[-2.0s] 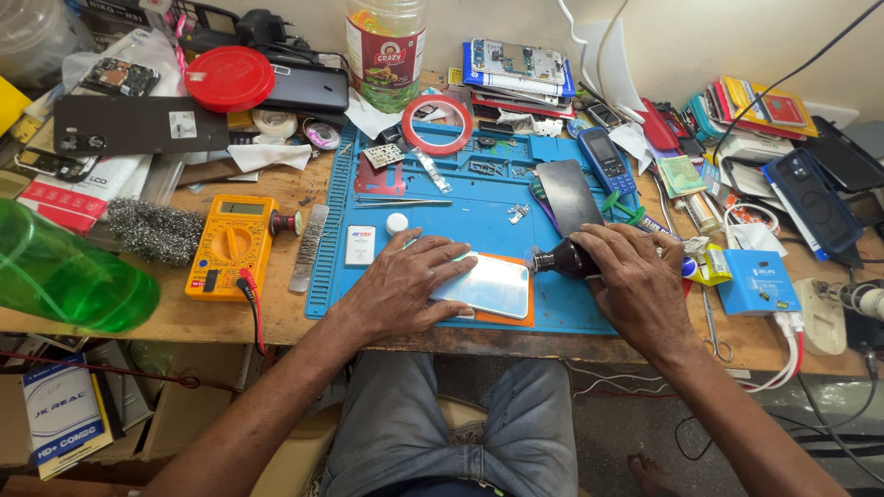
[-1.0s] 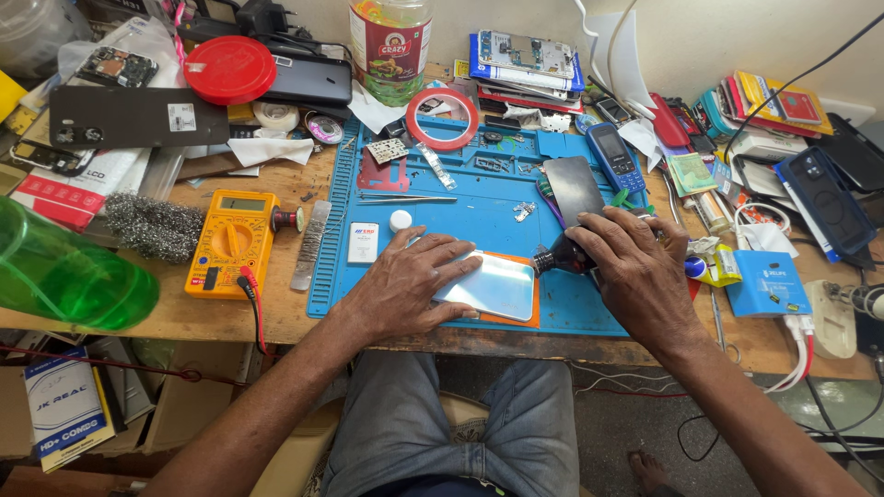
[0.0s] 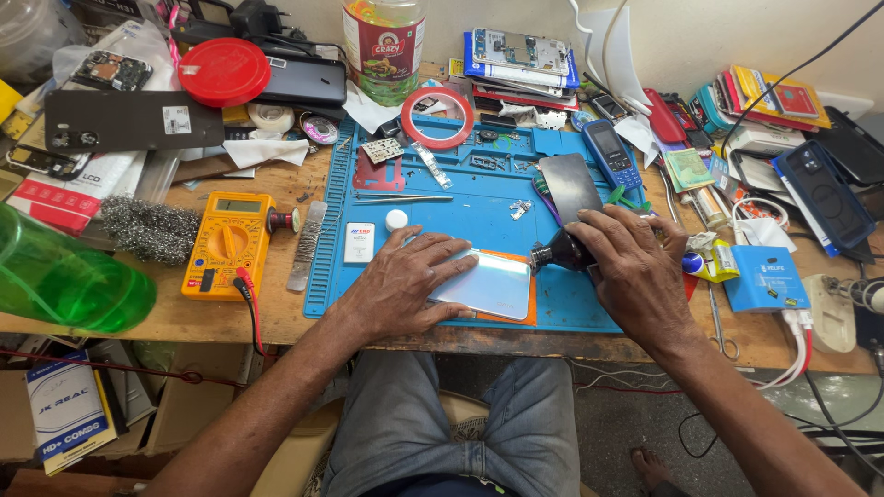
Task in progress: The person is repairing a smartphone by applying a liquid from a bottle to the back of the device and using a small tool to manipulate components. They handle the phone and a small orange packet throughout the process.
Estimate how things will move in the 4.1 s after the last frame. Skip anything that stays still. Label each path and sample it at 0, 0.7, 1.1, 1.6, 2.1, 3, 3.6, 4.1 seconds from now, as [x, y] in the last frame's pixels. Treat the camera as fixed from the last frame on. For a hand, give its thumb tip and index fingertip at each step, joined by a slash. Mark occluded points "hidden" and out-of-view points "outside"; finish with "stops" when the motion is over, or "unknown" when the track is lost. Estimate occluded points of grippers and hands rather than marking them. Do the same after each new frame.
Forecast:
light blue smartphone: [481, 283] [452, 282] [470, 285] [472, 287] stops
dark brown bottle: [579, 248] [726, 318] [729, 286] stops
small flat black pry tool: hidden [535, 253] [535, 253] [544, 253] [542, 252] [522, 243] stops
left hand: [466, 315]/[473, 259] [441, 313]/[452, 259] [456, 321]/[464, 259] [456, 325]/[462, 250] [457, 332]/[464, 255] [462, 329]/[468, 256] stops
right hand: [590, 264]/[574, 225] [695, 323]/[741, 306] [678, 317]/[716, 309] [530, 269]/[532, 286] [528, 272]/[527, 283] [517, 268]/[533, 280] [510, 268]/[532, 275] [510, 267]/[530, 272]

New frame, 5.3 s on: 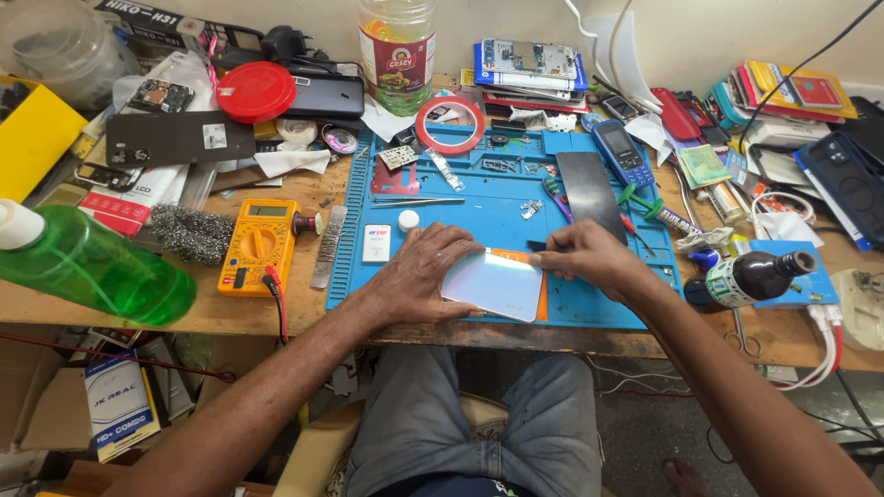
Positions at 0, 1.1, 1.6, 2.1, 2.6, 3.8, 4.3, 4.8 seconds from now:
light blue smartphone: [490, 283] [488, 285] [496, 288] [497, 288] [486, 272] [507, 263] stops
small flat black pry tool: [536, 246] [512, 244] [522, 253] [518, 251] [518, 240] [557, 283] [557, 284] [549, 275]
left hand: [473, 316]/[478, 251] [473, 317]/[471, 245] [484, 317]/[475, 240] [485, 316]/[475, 242] [446, 303]/[457, 247] [499, 326]/[519, 223] [505, 330]/[513, 227] [466, 347]/[538, 255]
right hand: [527, 262]/[550, 274] [507, 261]/[527, 271] [513, 267]/[535, 278] [512, 263]/[531, 273] [517, 254]/[534, 252] [539, 284]/[543, 288] [544, 276]/[548, 284] [728, 308]/[815, 305]

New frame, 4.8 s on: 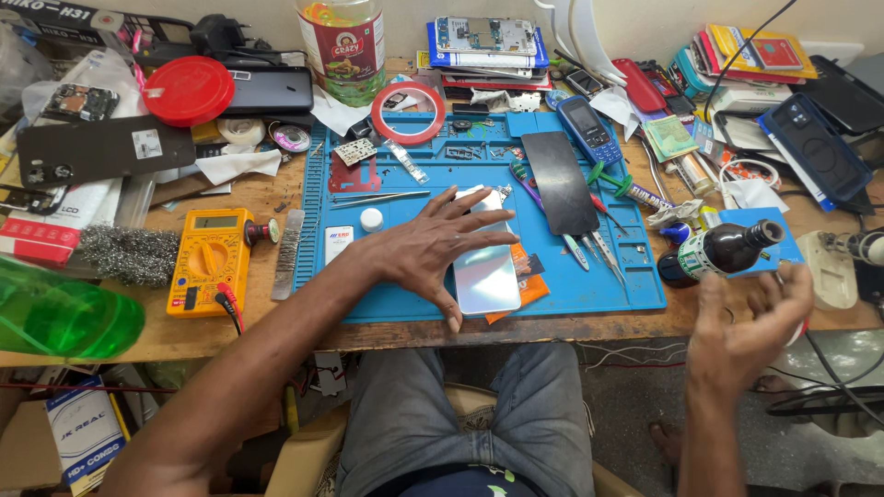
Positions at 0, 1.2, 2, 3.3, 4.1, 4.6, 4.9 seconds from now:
light blue smartphone: [485, 254] [495, 262] [497, 261] [482, 262] [489, 251] [503, 203] [520, 199]
dark brown bottle: [716, 253] [580, 252] [571, 247] [710, 249] [722, 264] stops
small flat black pry tool: [533, 265] [533, 265] [533, 265] [533, 265] [533, 265] [468, 152] [447, 172]
left hand: [447, 343]/[513, 242] [469, 336]/[514, 248] [476, 336]/[518, 247] [461, 329]/[500, 247] [479, 311]/[499, 226] [522, 249]/[483, 174] [479, 181]/[479, 156]
right hand: [703, 279]/[786, 270] [588, 274]/[561, 233] [583, 262]/[552, 233] [682, 257]/[731, 222] [615, 264]/[603, 258] [523, 214]/[522, 183] [538, 174]/[538, 140]

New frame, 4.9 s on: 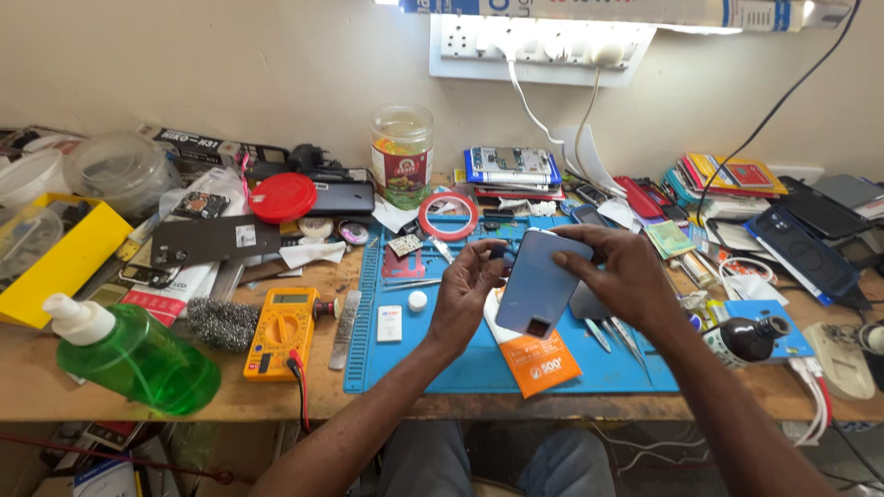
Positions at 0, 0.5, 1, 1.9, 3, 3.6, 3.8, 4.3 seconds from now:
light blue smartphone: [543, 283] [544, 291] [542, 292] [542, 290] [546, 295] stops
small flat black pry tool: [499, 253] [522, 271] hidden hidden hidden hidden hidden hidden
left hand: [507, 266]/[506, 247] [510, 275]/[509, 266] [510, 271]/[511, 268] [501, 297]/[502, 298] [523, 255]/[521, 255] [528, 262]/[525, 261] [532, 262]/[523, 259] [515, 256]/[513, 252]
right hand: [558, 262]/[556, 234] [552, 267]/[546, 242] [543, 269]/[541, 243] [541, 266]/[538, 238] [553, 280]/[555, 240] [560, 290]/[571, 253] [559, 294]/[574, 263] [564, 292]/[578, 265]

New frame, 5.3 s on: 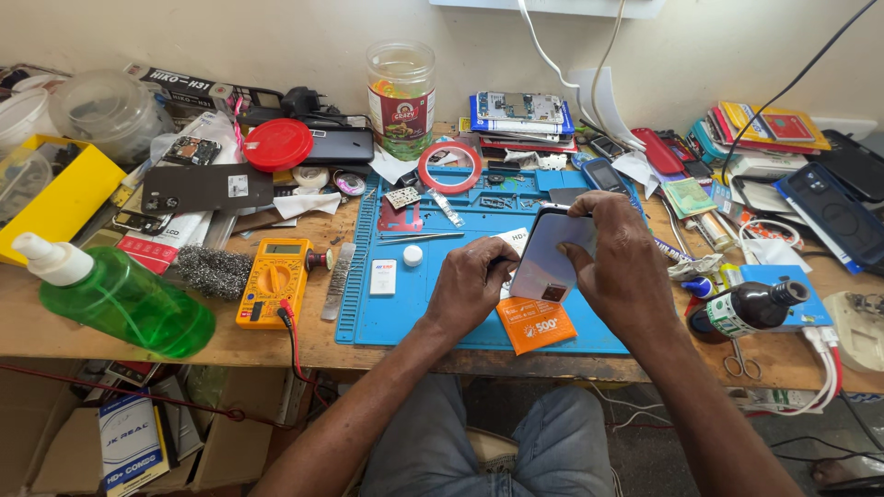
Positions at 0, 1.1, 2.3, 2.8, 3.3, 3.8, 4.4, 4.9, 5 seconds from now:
light blue smartphone: [551, 258] [555, 252] [566, 263] [570, 265] [547, 269] [520, 262] stops
small flat black pry tool: [510, 268] [489, 259] hidden [662, 289] [612, 292] [567, 264] [548, 270] stops
left hand: [509, 264]/[512, 258] [496, 256]/[493, 254] [556, 241]/[550, 233] [571, 272]/[575, 228] [547, 255]/[535, 240] [515, 265]/[509, 237] [504, 271]/[510, 251] [503, 271]/[517, 247] [503, 272]/[517, 247]
right hand: [563, 249]/[584, 210] [566, 240]/[587, 202] [550, 260]/[567, 231] [664, 296]/[677, 297] [614, 295]/[622, 276] [567, 280]/[570, 266] [545, 276]/[548, 264] stops

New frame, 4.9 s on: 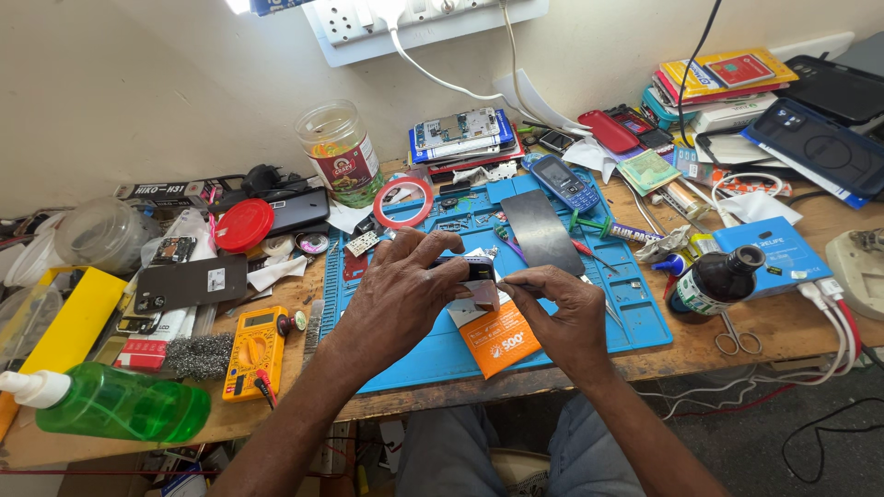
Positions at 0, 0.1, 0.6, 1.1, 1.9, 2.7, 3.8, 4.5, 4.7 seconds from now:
light blue smartphone: [475, 284] [476, 283] [475, 282] [475, 279] [471, 283] [468, 288] [465, 289] [451, 273] [455, 270]
small flat black pry tool: [514, 283] [513, 282] [508, 281] [507, 277] [507, 292] [503, 305] [502, 308] [518, 293] [551, 273]
left hand: [463, 295]/[471, 268] [462, 295]/[472, 268] [463, 294]/[471, 268] [471, 288]/[475, 266] [463, 309]/[479, 292] [465, 320]/[471, 309] [456, 326]/[461, 315] [432, 263]/[437, 257] [405, 248]/[422, 250]
right hand: [508, 290]/[506, 278] [509, 290]/[507, 278] [511, 290]/[508, 276] [508, 283]/[509, 272] [506, 297]/[505, 287] [505, 312]/[506, 299] [503, 314]/[501, 304] [504, 296]/[504, 290] [534, 276]/[529, 274]

